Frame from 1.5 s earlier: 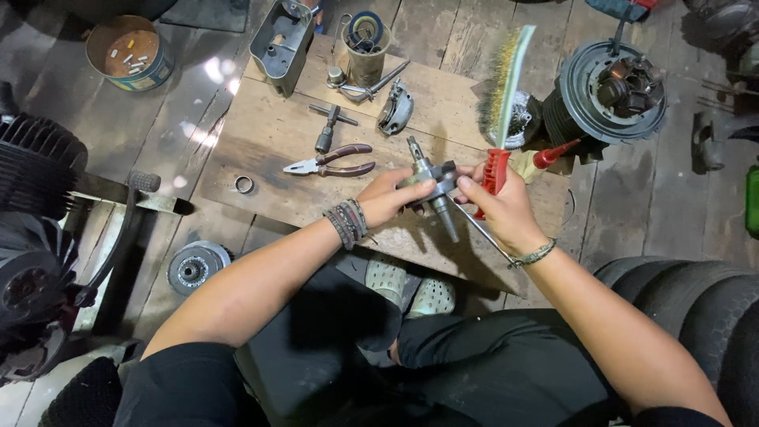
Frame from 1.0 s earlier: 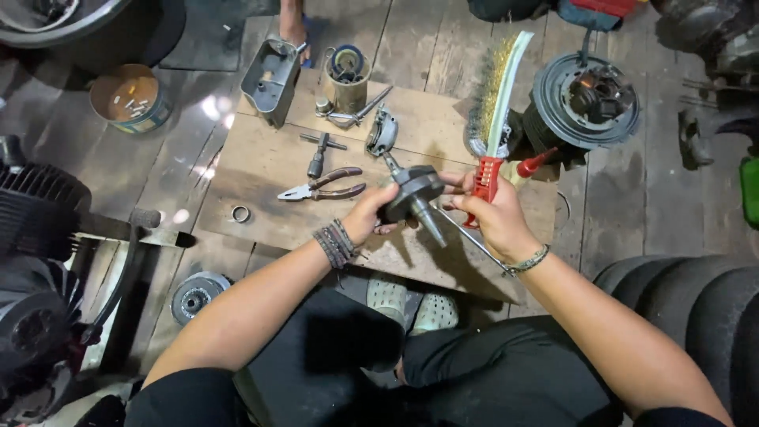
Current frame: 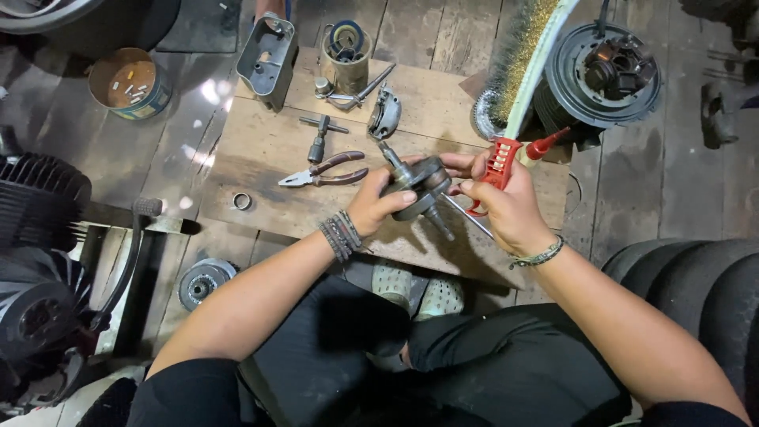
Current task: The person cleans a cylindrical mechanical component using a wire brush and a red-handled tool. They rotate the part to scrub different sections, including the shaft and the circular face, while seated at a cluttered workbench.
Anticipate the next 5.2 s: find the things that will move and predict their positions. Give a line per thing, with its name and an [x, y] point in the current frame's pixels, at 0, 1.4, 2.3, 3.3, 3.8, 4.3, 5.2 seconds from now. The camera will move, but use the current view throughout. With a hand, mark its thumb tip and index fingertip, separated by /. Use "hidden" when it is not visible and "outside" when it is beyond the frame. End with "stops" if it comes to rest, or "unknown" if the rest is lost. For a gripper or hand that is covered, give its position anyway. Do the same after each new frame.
wire brush with red handle: [517, 107] [483, 125] [482, 130] [491, 126] [491, 126] [465, 112] [441, 124]
left hand: [418, 200]/[425, 157] [401, 171]/[400, 188] [400, 185]/[400, 204] [418, 173]/[416, 185] [421, 174]/[420, 195] stops
right hand: [461, 185]/[477, 173] [434, 188]/[453, 180] [434, 186]/[452, 180] [444, 175]/[456, 174] [450, 166]/[457, 174] [440, 158]/[448, 166] [440, 165]/[458, 180]

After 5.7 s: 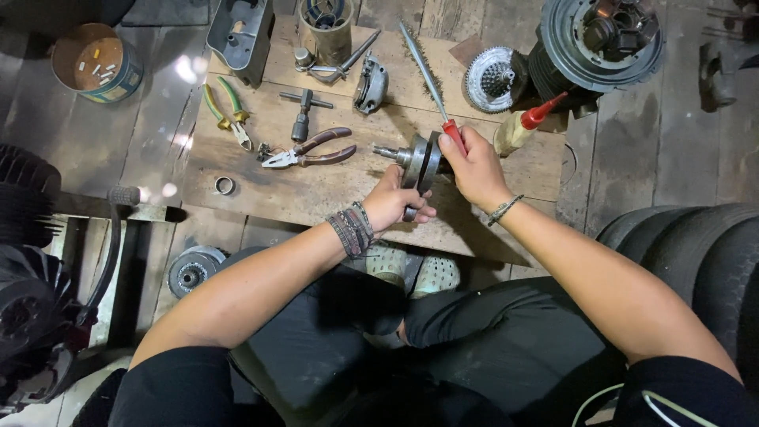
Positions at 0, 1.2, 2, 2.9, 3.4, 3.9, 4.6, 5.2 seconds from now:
wire brush with red handle: [434, 93] [443, 89] [448, 85] [450, 87] [453, 81] [444, 94] [431, 110] [432, 109]
left hand: [420, 201]/[413, 177] [423, 208]/[418, 178] [426, 199]/[418, 172] [413, 161]/[413, 169] [421, 173]/[420, 174] [419, 173]/[413, 189] [417, 179]/[405, 203] [416, 181]/[405, 200]
right hand: [442, 136]/[452, 153] [449, 132]/[455, 151] [455, 131]/[458, 150] [454, 133]/[457, 150] [453, 125]/[464, 146] [438, 140]/[461, 156] [437, 147]/[452, 167] [438, 145]/[448, 168]

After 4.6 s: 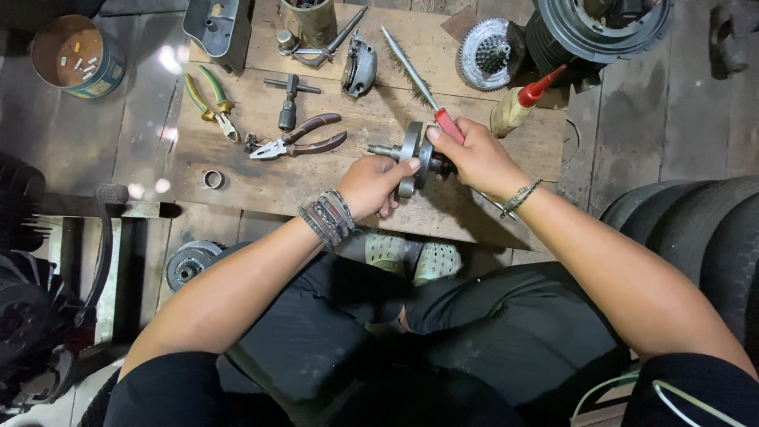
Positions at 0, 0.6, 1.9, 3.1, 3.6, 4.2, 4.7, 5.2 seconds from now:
metal crankshaft with connecting rod: [416, 155] [416, 153] [417, 154] [415, 152] [421, 143] [426, 143] [423, 138] [413, 138]
wire brush with red handle: [423, 90] [423, 89] [424, 88] [420, 88] [437, 75] [475, 62] [486, 53] [474, 60]
left hand: [411, 165]/[400, 191] [410, 167]/[399, 187] [407, 150]/[394, 178] [407, 163]/[395, 181] [414, 169]/[389, 184] [418, 188]/[401, 179] [409, 154]/[417, 161] [389, 134]/[415, 146]
right hand: [431, 130]/[448, 150] [431, 128]/[444, 151] [429, 144]/[438, 154] [434, 146]/[453, 156] [436, 136]/[457, 147] [464, 113]/[465, 127] [465, 114]/[460, 119] [455, 119]/[450, 122]

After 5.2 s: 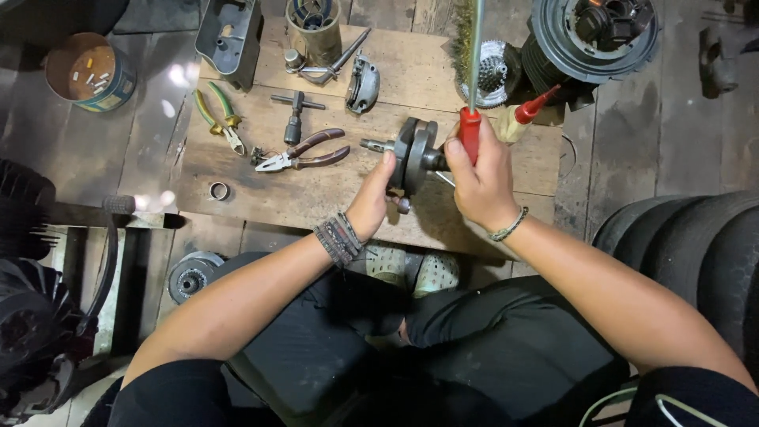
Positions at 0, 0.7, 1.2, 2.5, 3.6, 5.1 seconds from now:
metal crankshaft with connecting rod: [414, 155] [379, 151] [378, 145] [414, 142] [411, 142] [408, 152]
wire brush with red handle: [472, 83] [439, 81] [426, 140] [431, 192] stops
left hand: [390, 150]/[415, 162] [347, 136]/[372, 141] [352, 145]/[370, 137] [386, 166]/[392, 150] [390, 154]/[403, 151] [404, 166]/[396, 169]
right hand: [454, 138]/[449, 140] [449, 128]/[435, 135] [449, 174]/[466, 167] [452, 140]/[443, 128] [441, 149]/[440, 120] [408, 209]/[407, 162]

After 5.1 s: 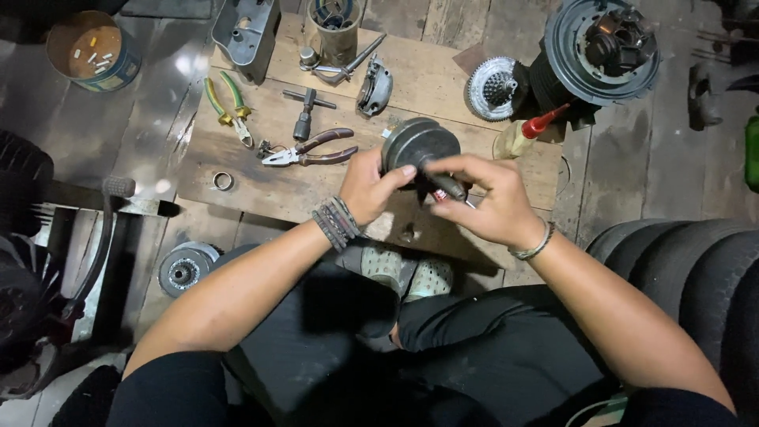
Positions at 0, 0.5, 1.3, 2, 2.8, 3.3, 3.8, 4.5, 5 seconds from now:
metal crankshaft with connecting rod: [421, 154] [420, 162] [419, 159] [418, 157] [417, 158] [387, 144] [388, 160] [410, 171] [412, 154]
wire brush with red handle: [439, 193] [439, 193] [439, 193] [439, 193] [439, 193] [427, 175] [442, 151] [465, 110] [466, 98]
left hand: [416, 167]/[407, 171] [412, 175]/[400, 171] [411, 164]/[400, 162] [409, 162]/[400, 159] [410, 156]/[405, 153] [384, 139]/[374, 147] [386, 153]/[370, 161] [404, 152]/[396, 155] [413, 135]/[386, 115]
right hand: [423, 209]/[424, 163] [442, 178]/[436, 144] [438, 177]/[436, 154] [438, 177]/[436, 154] [436, 172]/[431, 147] [437, 206]/[442, 184] [452, 171]/[462, 177] [437, 164]/[444, 152] [436, 149]/[445, 140]

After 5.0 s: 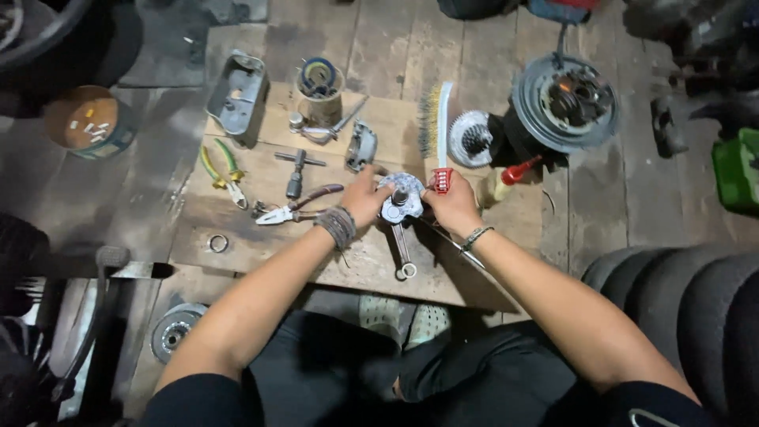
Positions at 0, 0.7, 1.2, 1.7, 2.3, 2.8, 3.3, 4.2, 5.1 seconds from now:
wire brush with red handle: [441, 148] [432, 165] [424, 179] [415, 163] [438, 151] [442, 158] [425, 174] [415, 165] [420, 156]
left hand: [398, 183]/[374, 166] [401, 183]/[379, 170] [407, 197]/[388, 184] [408, 201]/[388, 185] [408, 195]/[392, 180] [400, 199]/[384, 180] [401, 198]/[385, 176] [403, 197]/[387, 181] [400, 199]/[387, 187]
right hand: [422, 193]/[429, 185] [448, 196]/[459, 205] [443, 210]/[449, 205] [434, 194]/[439, 190] [451, 181]/[461, 182] [456, 197]/[461, 193] [438, 208]/[447, 206] [434, 197]/[439, 196] [437, 187]/[443, 186]

